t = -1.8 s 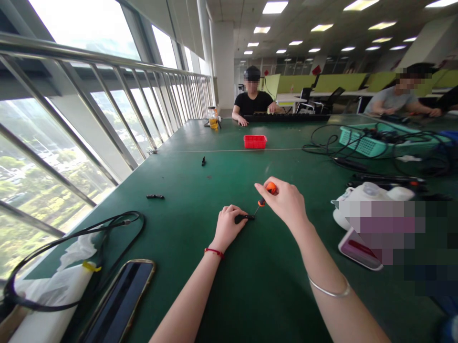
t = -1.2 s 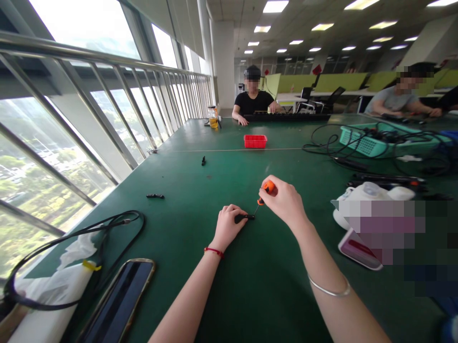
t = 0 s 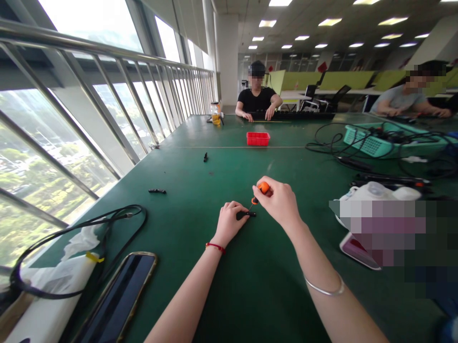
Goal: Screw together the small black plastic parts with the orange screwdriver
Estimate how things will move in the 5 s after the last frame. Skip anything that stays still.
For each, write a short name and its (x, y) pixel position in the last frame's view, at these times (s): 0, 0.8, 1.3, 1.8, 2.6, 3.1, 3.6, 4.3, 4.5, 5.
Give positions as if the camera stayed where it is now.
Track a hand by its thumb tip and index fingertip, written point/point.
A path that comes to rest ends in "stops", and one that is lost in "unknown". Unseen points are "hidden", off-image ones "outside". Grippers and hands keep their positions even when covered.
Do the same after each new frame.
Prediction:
right hand: (255, 188)/(259, 195) (249, 184)/(256, 191) (246, 185)/(250, 189) (249, 192)/(246, 183) (252, 183)/(251, 177) (251, 182)/(257, 184) (249, 185)/(256, 193) (255, 194)/(254, 184) (250, 192)/(257, 194) (255, 193)/(257, 188)

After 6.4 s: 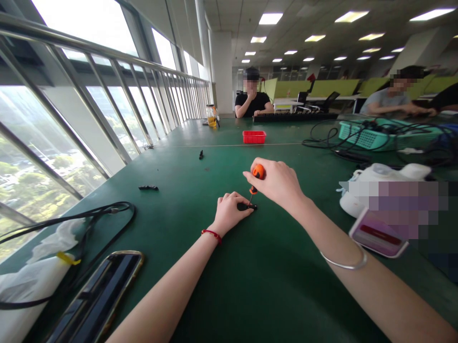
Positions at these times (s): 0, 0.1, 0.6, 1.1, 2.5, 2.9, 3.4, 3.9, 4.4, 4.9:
orange and black screwdriver: (255, 185) (255, 185) (255, 186) (263, 183) (263, 182) (265, 183) (264, 184) (262, 183) (265, 183) (266, 184)
right hand: (247, 174)/(256, 176) (249, 178)/(252, 170) (245, 175)/(252, 178) (258, 169)/(262, 177) (258, 168)/(267, 173) (258, 167)/(265, 174) (262, 171)/(263, 172) (257, 171)/(263, 172) (260, 166)/(265, 175) (263, 174)/(264, 173)

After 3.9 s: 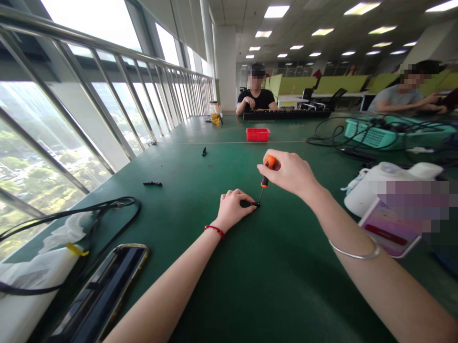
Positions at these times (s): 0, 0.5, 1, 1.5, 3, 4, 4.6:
orange and black screwdriver: (266, 180) (269, 181) (270, 181) (270, 182) (268, 181) (261, 194) (261, 196)
right hand: (261, 168)/(267, 170) (265, 163)/(269, 173) (267, 171)/(268, 171) (263, 162)/(271, 176) (266, 171)/(268, 169) (259, 208)/(258, 201) (261, 207)/(259, 205)

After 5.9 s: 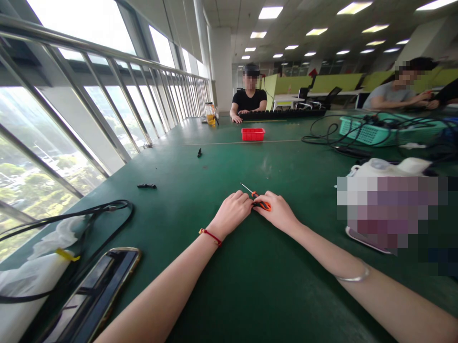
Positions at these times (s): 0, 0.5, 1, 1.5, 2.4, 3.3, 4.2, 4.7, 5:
orange and black screwdriver: (256, 197) (257, 197) (255, 199) (255, 198) (277, 192) (268, 183) (273, 189) (267, 186) (265, 184)
right hand: (256, 207)/(253, 205) (256, 208)/(254, 206) (254, 209)/(253, 206) (254, 209)/(252, 206) (279, 179)/(280, 192) (268, 171)/(273, 179) (270, 181)/(266, 184) (263, 174)/(268, 173) (262, 173)/(266, 181)

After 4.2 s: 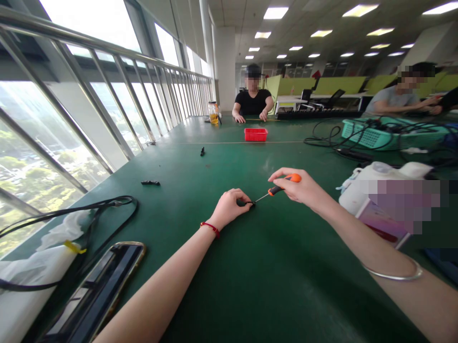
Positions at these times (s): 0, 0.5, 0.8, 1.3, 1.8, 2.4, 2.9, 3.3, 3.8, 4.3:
orange and black screwdriver: (276, 189) (271, 185) (269, 184) (262, 192) (259, 198) (261, 196) (276, 190) (274, 191) stops
left hand: (250, 205)/(250, 206) (250, 205)/(250, 206) (250, 205)/(250, 206) (250, 201)/(250, 200) (256, 209)/(255, 208) (253, 210)/(254, 210) (250, 221)/(250, 221) (249, 205)/(250, 205) (250, 202)/(250, 202) (253, 213)/(255, 212)
right hand: (274, 181)/(270, 183) (267, 174)/(272, 173) (266, 173)/(270, 181) (262, 206)/(259, 202) (259, 208)/(258, 207) (261, 207)/(260, 203) (278, 195)/(271, 195) stops

